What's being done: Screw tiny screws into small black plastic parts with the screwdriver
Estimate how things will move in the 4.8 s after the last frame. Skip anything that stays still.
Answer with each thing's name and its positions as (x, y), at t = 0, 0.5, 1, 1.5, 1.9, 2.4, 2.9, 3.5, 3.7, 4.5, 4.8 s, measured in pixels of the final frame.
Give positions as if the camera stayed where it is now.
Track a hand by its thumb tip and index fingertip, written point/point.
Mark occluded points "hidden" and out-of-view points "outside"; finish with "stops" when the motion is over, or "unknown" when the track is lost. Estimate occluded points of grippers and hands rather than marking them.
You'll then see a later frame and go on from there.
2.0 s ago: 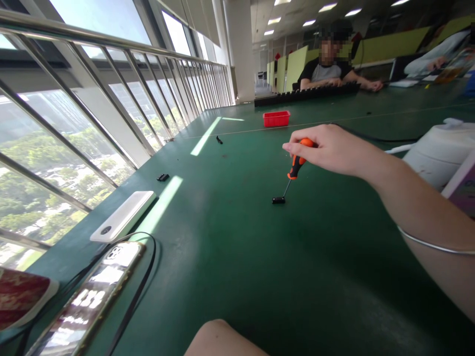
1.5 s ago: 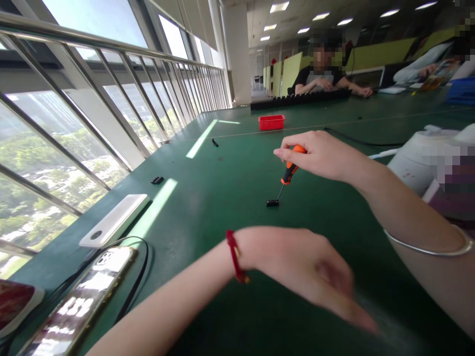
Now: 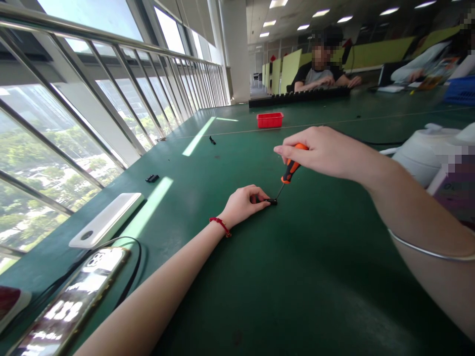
right hand: (278, 153)/(289, 162) (281, 160)/(282, 154) (274, 159)/(283, 161) (276, 151)/(281, 161) (278, 163)/(280, 159) (277, 159)/(281, 157) (279, 162)/(281, 160) (274, 163)/(283, 165) (282, 164)/(278, 157) (283, 162)/(282, 165) (283, 156)/(286, 161)

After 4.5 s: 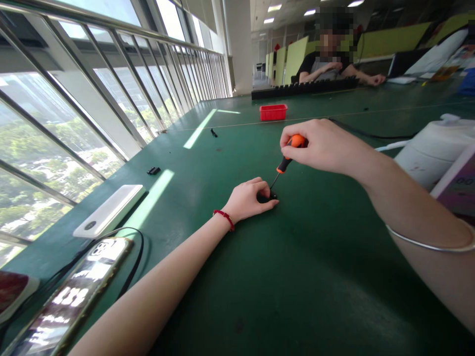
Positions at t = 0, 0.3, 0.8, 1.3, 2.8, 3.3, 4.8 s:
left hand: (276, 202)/(266, 201) (269, 197)/(267, 193) (272, 195)/(272, 195) stops
right hand: (287, 154)/(286, 157) (288, 148)/(290, 153) (287, 149)/(292, 156) (285, 148)/(293, 155) (278, 147)/(285, 154) (278, 147)/(286, 156) (273, 156)/(281, 160)

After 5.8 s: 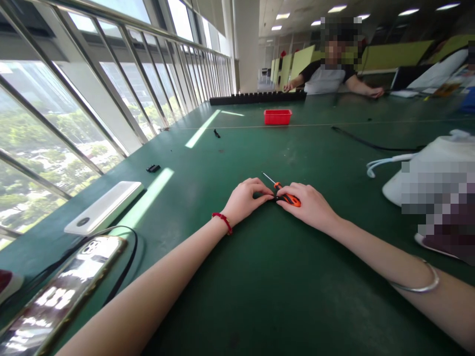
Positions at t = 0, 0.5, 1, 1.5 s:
orange and black screwdriver: (282, 191) (282, 191) (284, 188) (295, 181)
right hand: (280, 202)/(278, 199) (280, 202)/(277, 198) (281, 197)/(278, 195) (289, 190)/(287, 188)

